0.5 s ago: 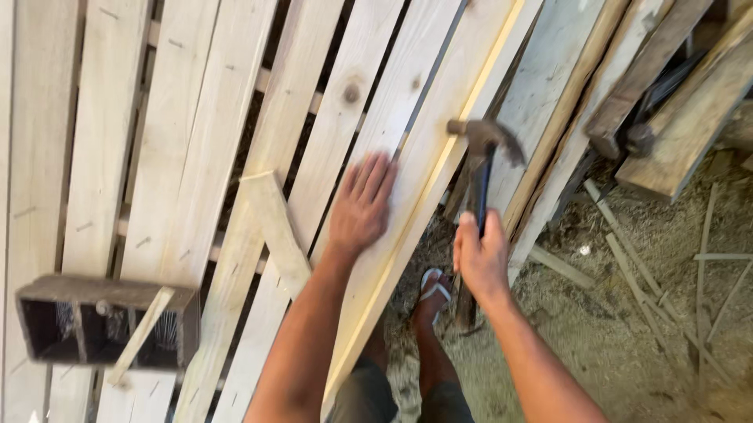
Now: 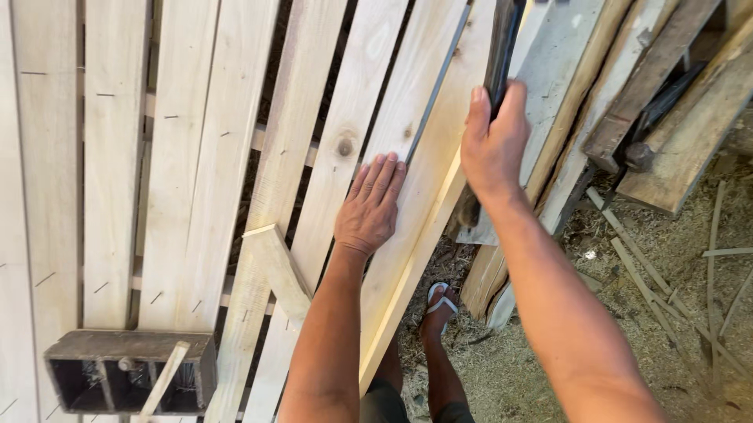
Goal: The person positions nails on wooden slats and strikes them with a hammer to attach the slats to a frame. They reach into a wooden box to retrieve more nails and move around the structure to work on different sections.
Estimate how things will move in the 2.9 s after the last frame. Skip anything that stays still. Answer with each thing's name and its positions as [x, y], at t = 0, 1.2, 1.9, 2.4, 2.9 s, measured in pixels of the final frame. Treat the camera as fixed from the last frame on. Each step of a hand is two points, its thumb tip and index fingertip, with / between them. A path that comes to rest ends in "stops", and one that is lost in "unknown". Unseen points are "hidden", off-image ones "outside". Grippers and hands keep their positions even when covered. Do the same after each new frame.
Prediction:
claw hammer with dark handle: [495, 80] [475, 49] [529, 49] [455, 57] [476, 45]
left hand: [389, 199]/[399, 164] [383, 210]/[389, 174] [382, 209]/[387, 175] [381, 212]/[387, 177] [376, 213]/[381, 179]
right hand: [478, 89]/[487, 91] [456, 57]/[469, 61] [460, 50]/[475, 51] [449, 68]/[461, 72] [443, 62]/[456, 63]

